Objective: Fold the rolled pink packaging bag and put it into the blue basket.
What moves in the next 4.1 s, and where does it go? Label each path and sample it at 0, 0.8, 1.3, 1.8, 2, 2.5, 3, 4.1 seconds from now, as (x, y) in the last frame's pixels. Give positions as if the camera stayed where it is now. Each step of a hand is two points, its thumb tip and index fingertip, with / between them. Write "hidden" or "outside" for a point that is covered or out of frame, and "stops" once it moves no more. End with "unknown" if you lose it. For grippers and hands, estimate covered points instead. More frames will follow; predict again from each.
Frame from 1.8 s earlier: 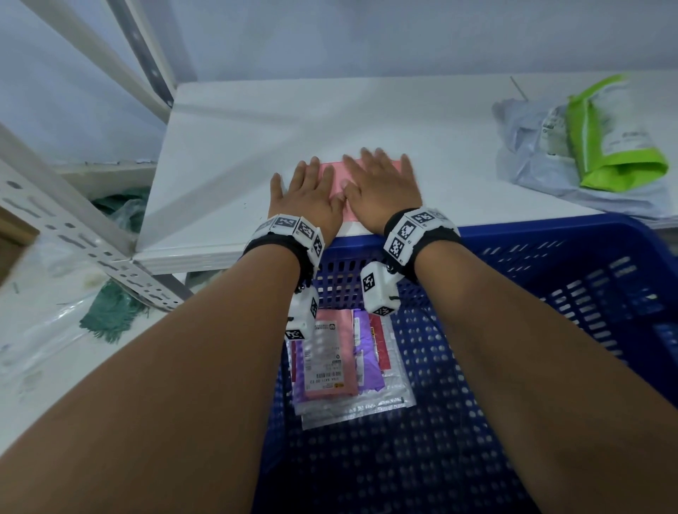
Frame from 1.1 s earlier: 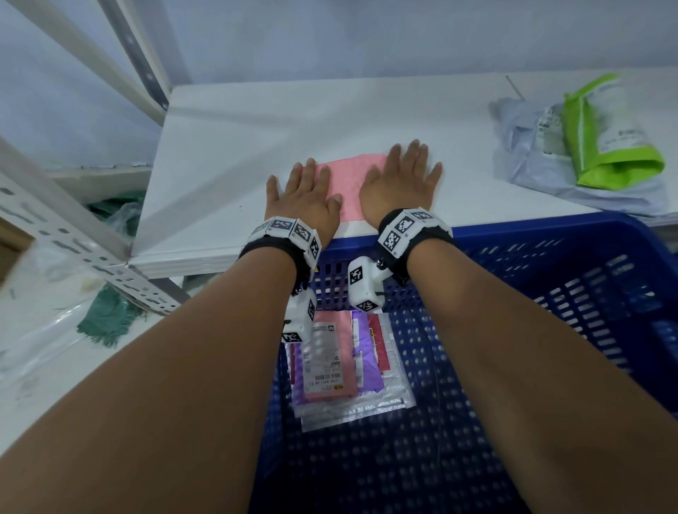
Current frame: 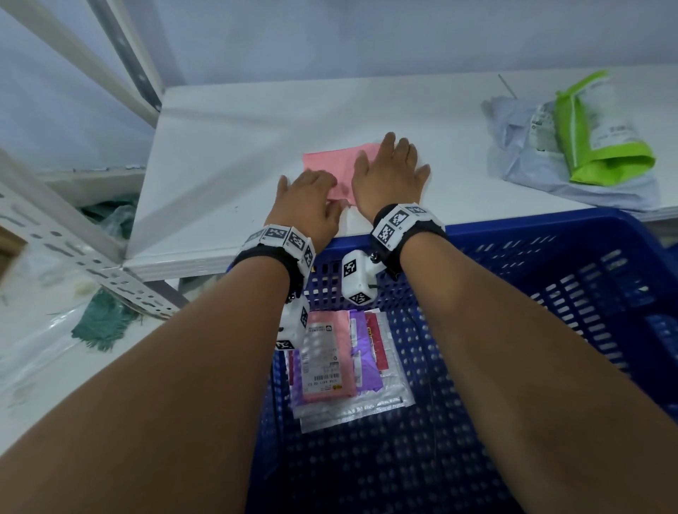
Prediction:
pink packaging bag: (347, 176) (346, 157) (352, 170) (345, 175) (345, 176) (339, 173) (326, 163) (321, 162)
left hand: (340, 200)/(335, 187) (289, 180)/(301, 159) (316, 167)/(291, 127) (344, 203)/(340, 164) (344, 199)/(336, 160) (324, 187)/(286, 159) (315, 175)/(277, 162) (280, 162)/(276, 168)
right hand: (366, 155)/(395, 137) (380, 172)/(367, 144) (386, 153)/(394, 141) (321, 170)/(317, 151) (324, 168)/(323, 149) (371, 168)/(406, 150) (357, 154)/(359, 183) (373, 152)/(380, 166)

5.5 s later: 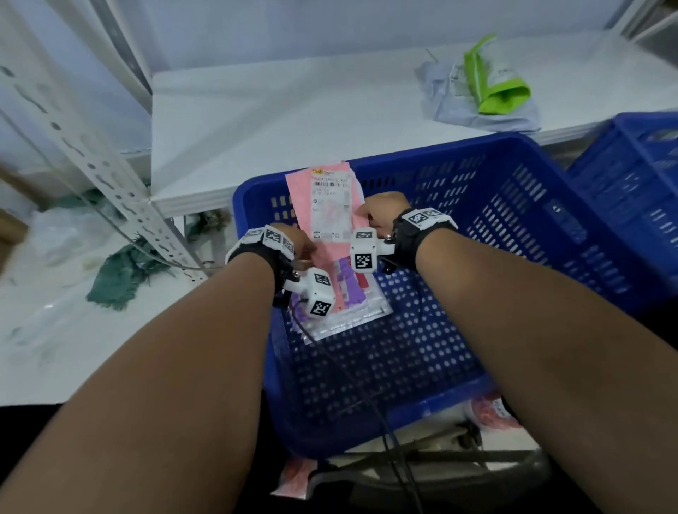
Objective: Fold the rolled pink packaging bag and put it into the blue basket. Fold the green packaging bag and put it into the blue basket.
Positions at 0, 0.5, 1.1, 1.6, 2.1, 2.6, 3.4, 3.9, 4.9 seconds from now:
pink packaging bag: (327, 210) (318, 254) (316, 270) (314, 270) (323, 277) (332, 278) (333, 274) stops
green packaging bag: (494, 78) (494, 78) (494, 78) (494, 78) (494, 78) (494, 78) (494, 78) (495, 68) (450, 90)
left hand: (316, 241)/(315, 240) (306, 294)/(300, 292) (320, 286)/(311, 272) (330, 290)/(312, 253) (329, 299)/(310, 260) (335, 291)/(315, 250) (399, 166)/(403, 150) (484, 107)/(495, 90) (412, 129)/(425, 93)
right hand: (356, 210)/(361, 203) (347, 264)/(349, 262) (337, 270)/(345, 277) (319, 291)/(314, 264) (326, 303)/(319, 259) (325, 289)/(321, 247) (420, 181)/(411, 162) (522, 104)/(512, 79) (460, 109)/(459, 111)

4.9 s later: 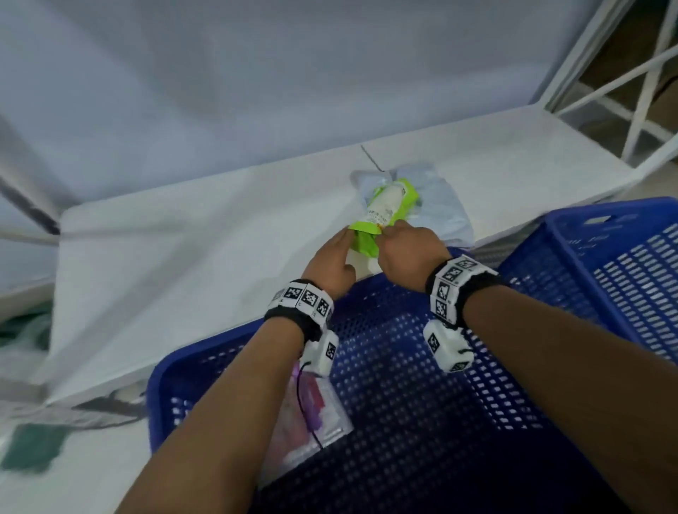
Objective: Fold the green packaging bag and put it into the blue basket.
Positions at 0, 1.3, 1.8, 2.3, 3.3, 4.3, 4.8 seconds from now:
green packaging bag: (383, 212) (283, 272) (284, 275) (288, 274) (281, 280) stops
left hand: (344, 269)/(355, 228) (276, 276)/(263, 254) (278, 284)/(252, 256) (269, 305)/(247, 262) (280, 287)/(244, 260) (281, 288)/(245, 260) unknown
right hand: (389, 253)/(389, 250) (298, 269)/(317, 243) (297, 274)/(318, 244) (228, 293)/(234, 259) (301, 257)/(310, 228) (287, 265)/(294, 238) unknown

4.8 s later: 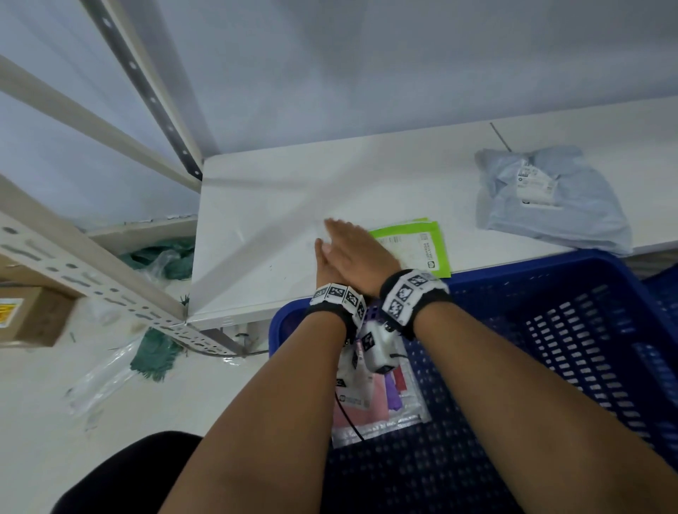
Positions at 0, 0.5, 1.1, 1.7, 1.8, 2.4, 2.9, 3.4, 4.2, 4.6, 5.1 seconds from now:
green packaging bag: (390, 253) (394, 250) (393, 250) (397, 254) (391, 256) (404, 250) (400, 252) (393, 252) (405, 231) (404, 240) (399, 240)

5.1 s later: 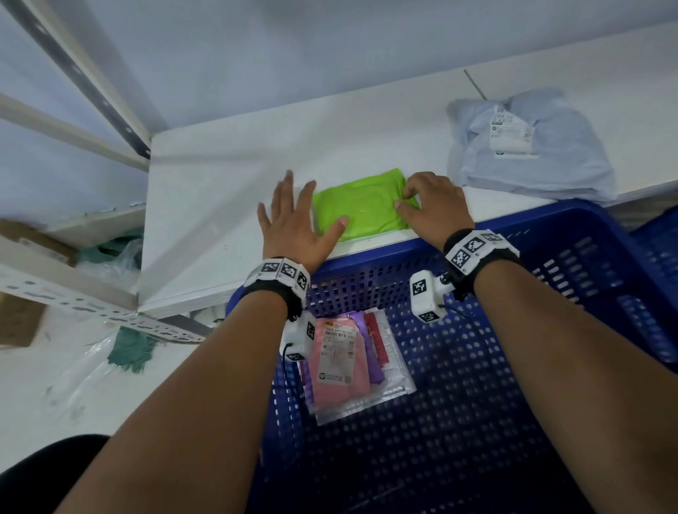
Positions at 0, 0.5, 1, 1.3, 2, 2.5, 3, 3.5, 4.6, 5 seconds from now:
green packaging bag: (362, 206) (374, 200) (361, 203) (372, 195) (373, 199) (354, 203) (330, 223) (317, 249) (419, 390) (379, 391)
left hand: (342, 218)/(315, 191) (351, 239)/(344, 198) (358, 234)/(337, 193) (350, 233)/(341, 193) (351, 235)/(342, 194) (362, 236)/(331, 185) (330, 213)/(322, 214) (354, 253)/(343, 237) (384, 281)/(387, 289) (359, 335)/(356, 337)
right hand: (399, 203)/(408, 200) (327, 213)/(326, 188) (376, 197)/(384, 175) (325, 200)/(332, 181) (321, 207)/(325, 182) (404, 189)/(412, 197) (409, 215)/(418, 202) (385, 286)/(402, 253) (431, 260)/(417, 251) (383, 347)/(395, 341)

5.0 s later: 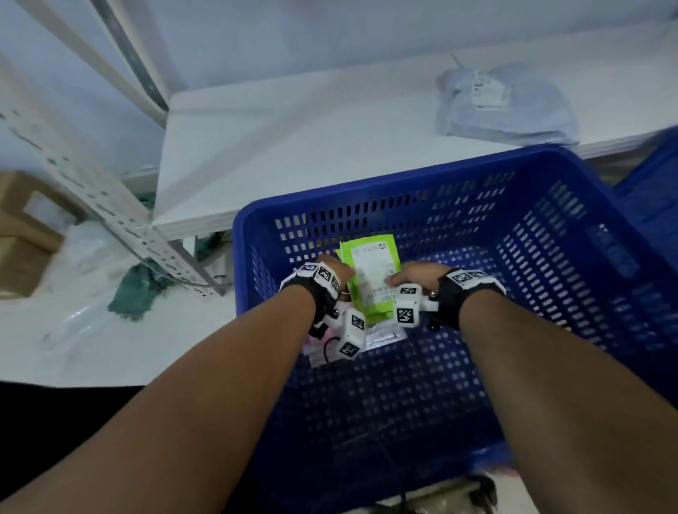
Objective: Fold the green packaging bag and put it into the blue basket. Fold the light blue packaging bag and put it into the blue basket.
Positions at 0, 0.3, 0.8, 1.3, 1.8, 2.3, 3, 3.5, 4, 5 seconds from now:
green packaging bag: (372, 276) (350, 284) (330, 289) (324, 289) (330, 287) hidden hidden (330, 300) stops
light blue packaging bag: (507, 105) (507, 105) (507, 105) (507, 105) (507, 105) (507, 105) (506, 101) (427, 103) (352, 121) (366, 134)
left hand: (353, 272)/(350, 274) (332, 282)/(322, 282) (310, 284)/(297, 263) (336, 288)/(327, 272) (345, 287)/(332, 270) (440, 149)/(447, 147) (469, 144)/(454, 134) (387, 148)/(382, 133) (320, 144)/(296, 139) (353, 157)/(342, 121)
right hand: (376, 277)/(387, 280) (373, 300)/(375, 296) (347, 295)/(351, 296) (342, 296)/(347, 297) (348, 289)/(350, 292) (455, 179)/(448, 178) (484, 147)/(492, 130) (406, 155)/(412, 143) (375, 148)/(387, 125) (345, 138)/(340, 127)

